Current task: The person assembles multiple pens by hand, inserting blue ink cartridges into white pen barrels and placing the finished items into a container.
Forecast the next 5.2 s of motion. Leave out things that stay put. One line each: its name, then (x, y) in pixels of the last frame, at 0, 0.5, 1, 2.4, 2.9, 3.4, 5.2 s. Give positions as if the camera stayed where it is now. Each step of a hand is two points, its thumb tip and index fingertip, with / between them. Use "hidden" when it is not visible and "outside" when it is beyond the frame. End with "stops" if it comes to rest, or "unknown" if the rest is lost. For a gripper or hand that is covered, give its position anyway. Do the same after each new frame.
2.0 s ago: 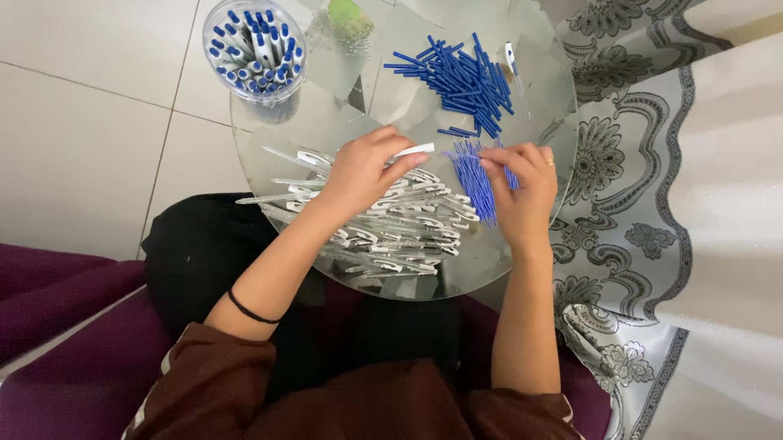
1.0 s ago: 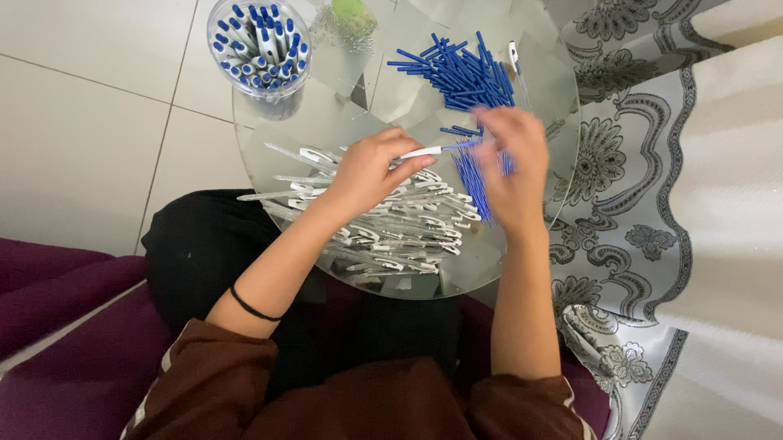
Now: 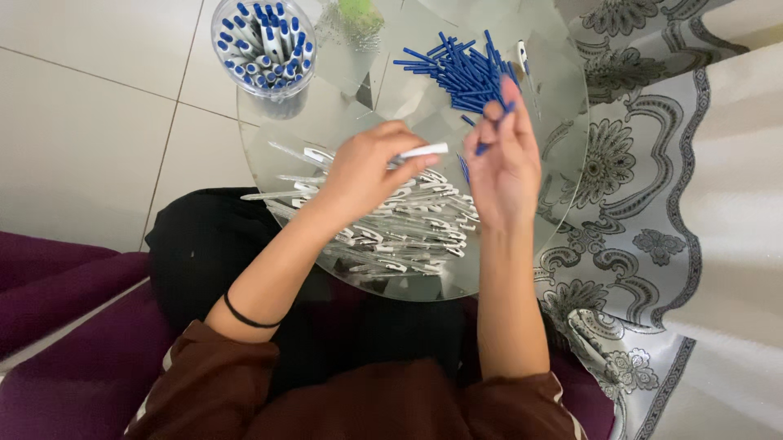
white and clear pen barrel: (409, 154) (419, 171) (416, 174) (428, 182) (424, 187) (424, 186) hidden
dark blue plastic pen tube: (494, 128) (493, 149) (467, 167) (484, 170) (479, 180) (472, 180) hidden
left hand: (436, 162)/(430, 160) (448, 176)/(446, 174) (443, 180)/(443, 167) (453, 194)/(440, 178) (444, 200)/(436, 185) (442, 195)/(433, 187) unknown
right hand: (505, 116)/(506, 83) (517, 143)/(516, 126) (474, 163)/(465, 155) (480, 170)/(489, 162) (470, 177)/(485, 176) (476, 172)/(487, 184) (436, 156)/(430, 162)

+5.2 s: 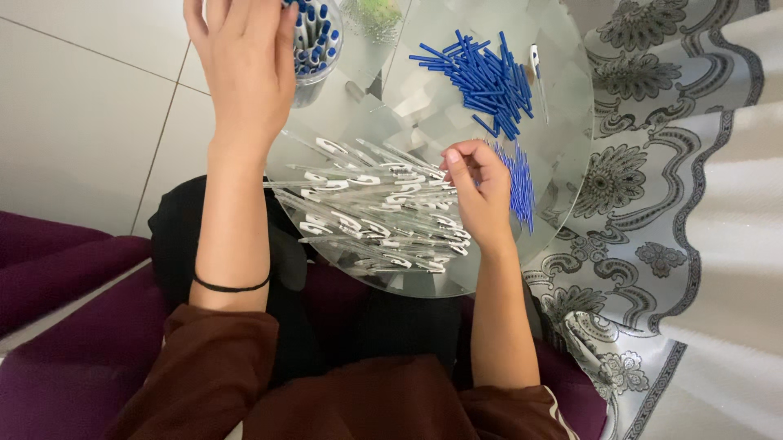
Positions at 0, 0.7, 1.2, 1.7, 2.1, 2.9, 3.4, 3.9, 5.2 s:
white and clear pen barrel: hidden hidden hidden (495, 173) (491, 172) (447, 130) (451, 137) (453, 156) (445, 147)
thin blue ink refill: hidden hidden hidden hidden hidden hidden (503, 164) (474, 160) (476, 147)
right hand: (452, 153)/(445, 159) (388, 141)/(393, 144) (460, 118)/(449, 118) (532, 161)/(509, 168) (540, 170)/(506, 170) (495, 150)/(502, 148) (490, 159)/(492, 159) (481, 161)/(478, 161) (474, 154)/(479, 132)

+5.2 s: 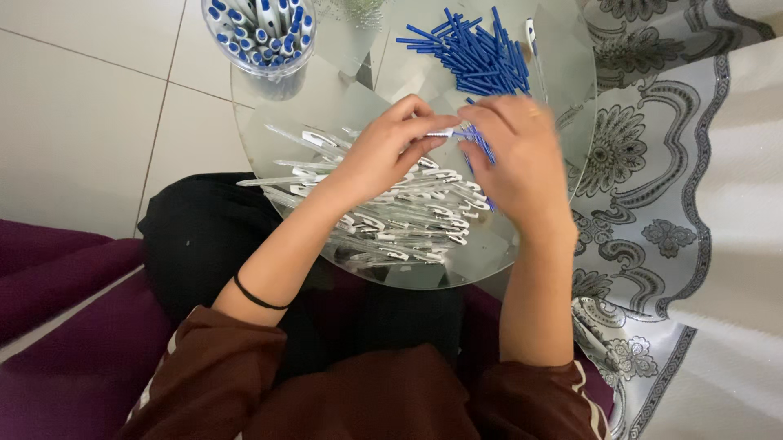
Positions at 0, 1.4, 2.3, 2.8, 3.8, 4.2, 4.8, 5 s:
white and clear pen barrel: (431, 133) (451, 158) (427, 150) (437, 156) (437, 166) stops
dark blue plastic pen tube: hidden (512, 148) (477, 157) (471, 162) (482, 177) (480, 184) stops
left hand: (440, 140)/(459, 124) (455, 160)/(487, 142) (450, 165)/(461, 126) (446, 159)/(460, 140) (452, 173)/(465, 148) (458, 175)/(468, 157) stops
right hand: (462, 140)/(465, 115) (533, 146)/(533, 127) (474, 156)/(480, 151) (476, 152)/(476, 171) (465, 179)/(480, 175) (477, 183)/(485, 190) (482, 180)/(488, 179) (487, 179)/(485, 186)

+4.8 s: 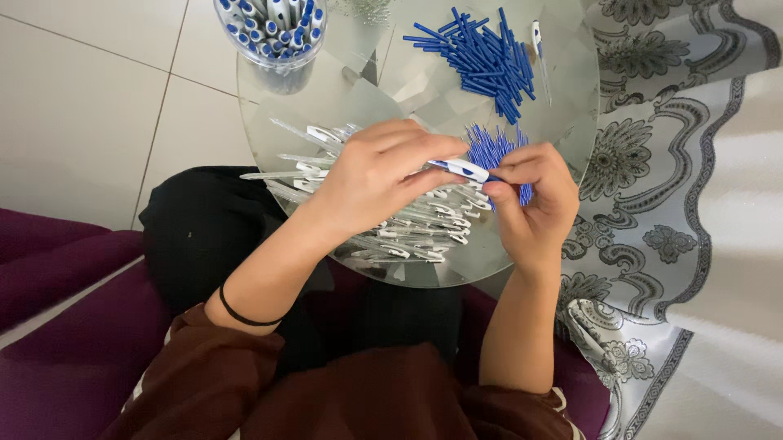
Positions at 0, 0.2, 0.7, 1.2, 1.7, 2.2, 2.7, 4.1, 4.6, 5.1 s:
white and clear pen barrel: (440, 164) (444, 168) (451, 174) (463, 184) (471, 229) (456, 248) (451, 247) outside hidden hidden
dark blue plastic pen tube: (491, 178) (489, 181) (491, 185) (500, 194) (528, 244) (529, 262) (522, 256) outside hidden hidden
left hand: (460, 172)/(469, 152) (462, 174)/(474, 153) (462, 179)/(478, 160) (465, 184)/(481, 172) (456, 225)/(488, 196) (462, 251)/(441, 227) (442, 230)/(435, 229) (146, 33)/outside (104, 32)/(157, 19) (167, 74)/(217, 67)
right hand: (488, 178)/(493, 178) (494, 177)/(490, 185) (506, 186)/(496, 216) (524, 174)/(493, 218) (548, 246)/(525, 241) (541, 264)/(532, 249) (527, 251)/(534, 248) outside (278, 21)/outside (352, 139)/(358, 135)

